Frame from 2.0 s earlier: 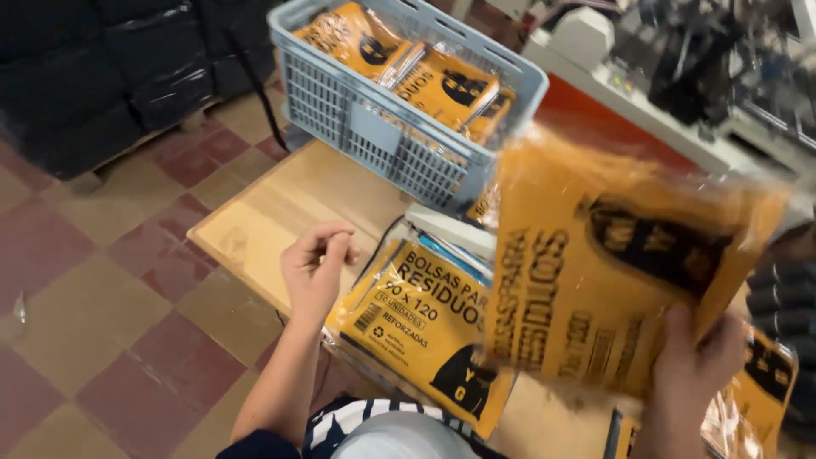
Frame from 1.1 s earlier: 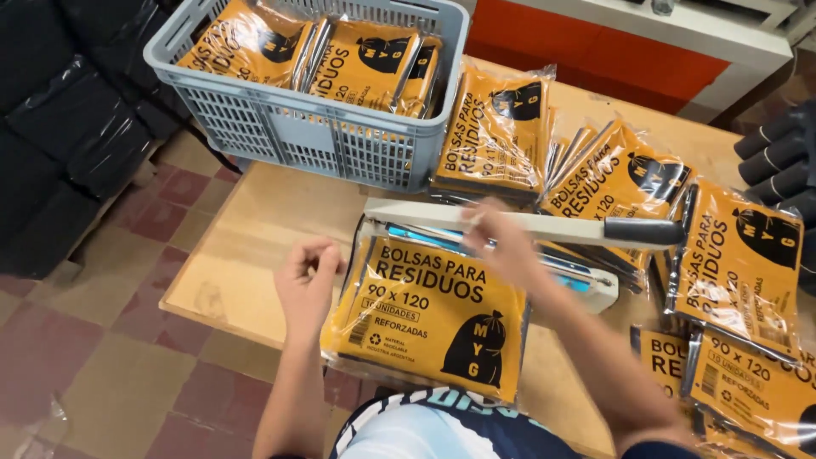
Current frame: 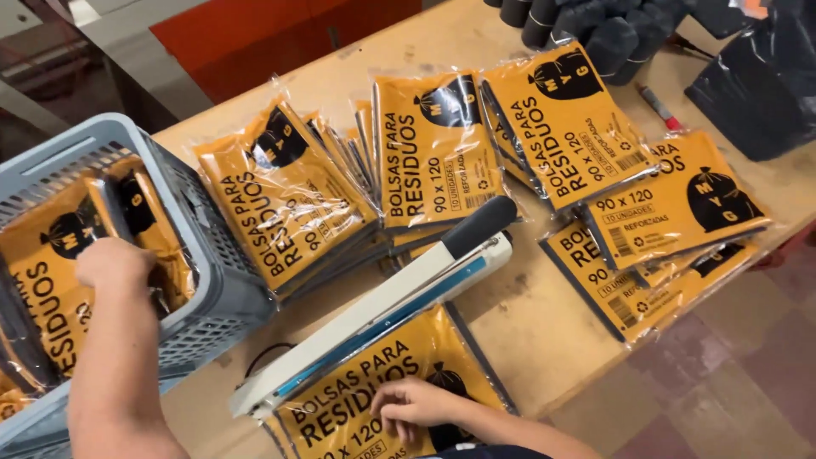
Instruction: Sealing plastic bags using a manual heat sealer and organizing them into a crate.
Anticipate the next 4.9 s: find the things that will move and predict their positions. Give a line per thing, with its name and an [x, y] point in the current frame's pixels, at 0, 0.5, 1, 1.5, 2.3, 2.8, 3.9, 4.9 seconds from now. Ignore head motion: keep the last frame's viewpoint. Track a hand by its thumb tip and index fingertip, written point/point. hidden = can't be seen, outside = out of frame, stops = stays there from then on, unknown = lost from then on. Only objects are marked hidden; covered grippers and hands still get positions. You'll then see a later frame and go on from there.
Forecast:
yellow pack of trash bags: [57, 283] [162, 313] [362, 371] [409, 452] [415, 420] [410, 410] [410, 394] [404, 409]
right hand: [382, 413]/[373, 420] [345, 427]/[325, 407] [408, 412]/[400, 375] [427, 373]/[423, 340] [420, 289]/[418, 287] [424, 279]/[423, 273] [339, 289]/[350, 281] [363, 301]/[371, 290]

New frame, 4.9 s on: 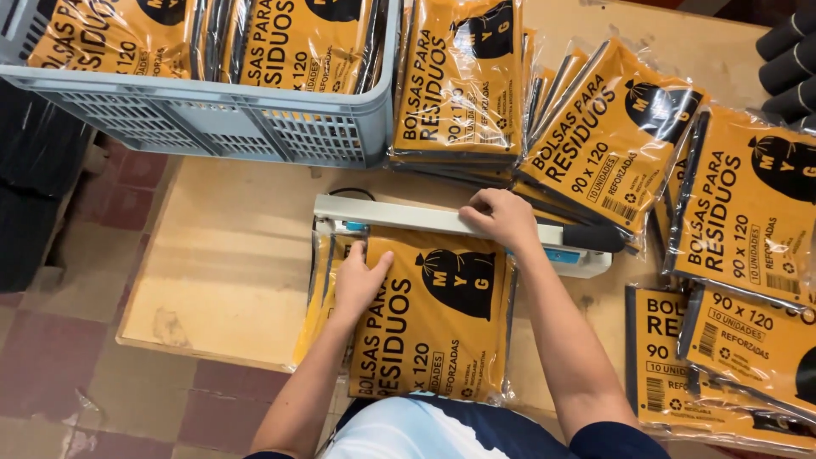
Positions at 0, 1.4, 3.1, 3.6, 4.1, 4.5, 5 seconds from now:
yellow pack of trash bags: [431, 312] [454, 328] hidden [749, 330] stops
yellow pack of trash bags: [303, 45] [303, 45] [303, 45] [303, 45] [313, 16] outside [430, 318]
white heat sealer lever with black handle: [469, 223] [491, 212] stops
left hand: [397, 255]/[375, 250] [418, 311]/[412, 306] [262, 62]/[255, 59] [276, 45]/[259, 46] [281, 4]/outside outside [346, 285]/[346, 270]
right hand: [461, 211]/[468, 209] [509, 318]/[535, 285] unknown

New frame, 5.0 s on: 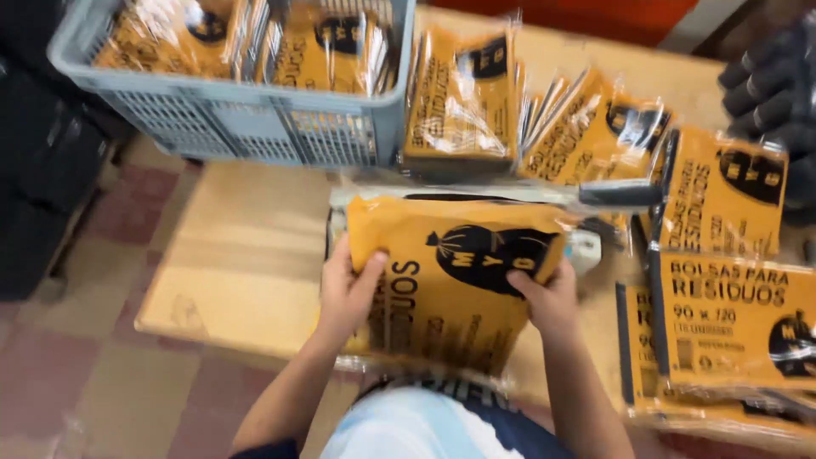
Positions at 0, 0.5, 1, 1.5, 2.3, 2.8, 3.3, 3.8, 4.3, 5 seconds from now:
yellow pack of trash bags: [446, 283] [439, 312] [434, 322] [432, 321] [437, 310] [439, 307] [437, 310] stops
white heat sealer lever with black handle: [497, 195] [497, 195] [497, 195] [497, 195] [497, 195] [497, 195] [475, 212] [470, 219] stops
left hand: [371, 253]/[370, 241] [389, 222]/[390, 237] [384, 222]/[383, 229] [379, 222]/[377, 228] [381, 222]/[380, 221] [379, 219]/[373, 221] [376, 220]/[370, 227] [407, 250]/[386, 250] [410, 276]/[386, 272] [406, 286]/[389, 276]
right hand: [507, 275]/[523, 250] [498, 244]/[505, 237] [507, 227]/[506, 234] [505, 230]/[504, 229] [515, 234]/[521, 233] [513, 229]/[511, 227] [460, 200]/[468, 204] [462, 207]/[469, 208] [461, 207]/[468, 210] [469, 204]/[473, 201]

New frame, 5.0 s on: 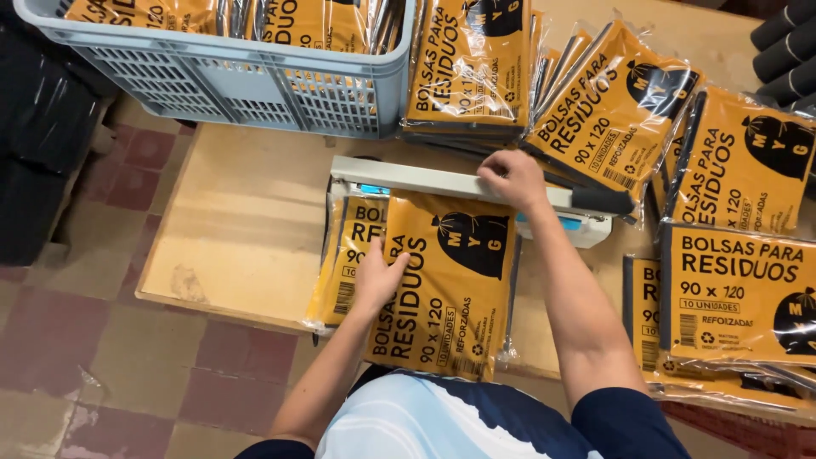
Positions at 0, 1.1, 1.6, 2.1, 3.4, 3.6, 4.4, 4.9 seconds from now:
yellow pack of trash bags: [444, 283] outside [487, 21] stops
yellow pack of trash bags: [150, 15] [150, 15] [150, 15] outside [345, 27] [382, 224] [428, 277] [431, 284]
white heat sealer lever with black handle: [482, 186] [502, 161] stops
left hand: [410, 255]/[392, 245] [289, 236]/[269, 221] [275, 37]/[276, 34] [211, 15]/[217, 22] [417, 184]/[415, 157] [376, 201]/[299, 161] [400, 203]/[398, 205] [384, 193]/[387, 195]
right hand: [477, 170]/[481, 167] outside [466, 220]/[451, 221] [425, 279]/[416, 282] [379, 124]/[402, 112] [441, 204]/[457, 206] [486, 197]/[505, 202] [514, 205]/[513, 208]

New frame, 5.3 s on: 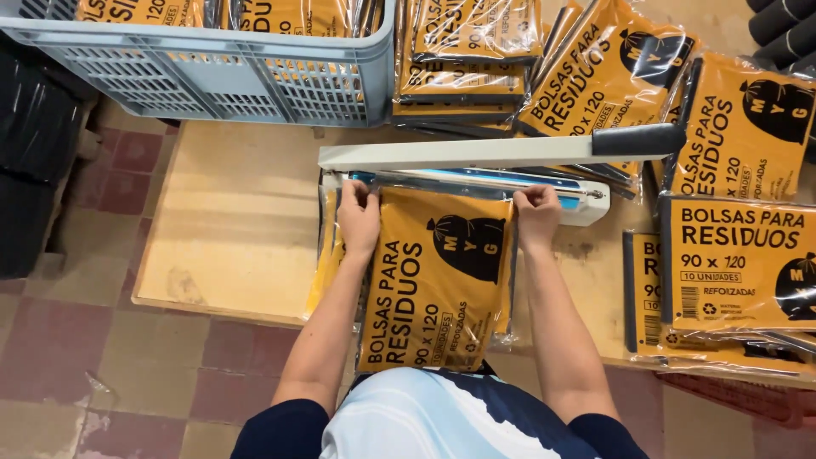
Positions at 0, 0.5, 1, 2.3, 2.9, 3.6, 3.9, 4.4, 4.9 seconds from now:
yellow pack of trash bags: [436, 278] [440, 270] [440, 272] [442, 272] [441, 274] [441, 272] [452, 277] [614, 19] outside
white heat sealer lever with black handle: [502, 149] [502, 149] [497, 156] [475, 175] [475, 177] [501, 177] stops
left hand: [373, 195]/[370, 191] [376, 182]/[384, 175] [373, 180]/[368, 188] [408, 226]/[384, 221] [408, 235]/[381, 224] [408, 244]/[390, 239] [418, 278]/[404, 271] [308, 242]/[291, 226] [260, 230]/[247, 223]
right hand: [519, 195]/[523, 190] [515, 178]/[511, 179] [482, 141]/[483, 145] [464, 167]/[476, 163] [466, 167]/[475, 165] [493, 189]/[497, 178] [474, 286]/[521, 257] [685, 42]/outside outside

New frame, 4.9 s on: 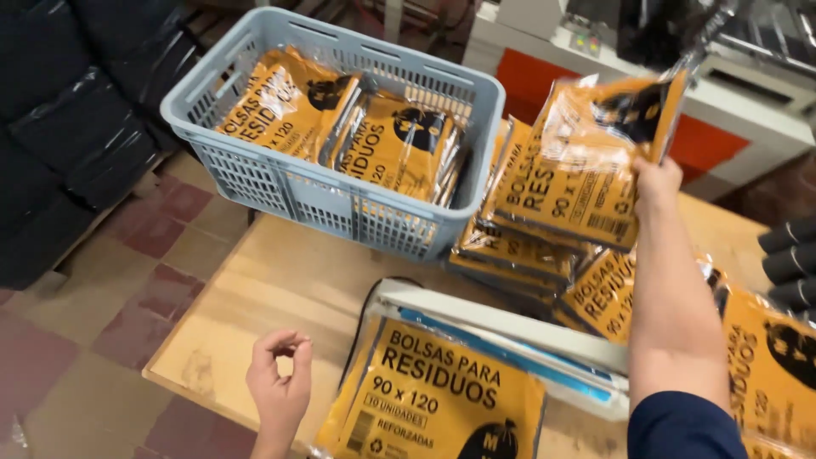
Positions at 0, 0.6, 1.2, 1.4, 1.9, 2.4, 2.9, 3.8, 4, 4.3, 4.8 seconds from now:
yellow pack of trash bags: [593, 159] [540, 185] [534, 201] stops
yellow pack of trash bags: [287, 105] [287, 105] [271, 113] [271, 106] [456, 130] [511, 389] outside [454, 438] [456, 439] [461, 433] [463, 431]
left hand: [303, 345]/[294, 335] [308, 229]/[314, 235] [322, 143]/[313, 139] [313, 119]/[313, 123] [433, 195]/[416, 197] [433, 382]/[421, 338] [424, 390]/[425, 389] [414, 328]/[417, 334] [412, 336]/[414, 338] [416, 328]/[415, 325] [416, 324]/[421, 316]
right hand: [633, 164]/[640, 153] [570, 204]/[577, 186] [585, 218]/[581, 209] [577, 271]/[560, 255] [505, 232]/[517, 165] [510, 433]/[531, 388] [556, 445]/[563, 427] [532, 369]/[530, 368] [541, 370]/[541, 366] [553, 372]/[556, 370] [553, 362]/[551, 361]

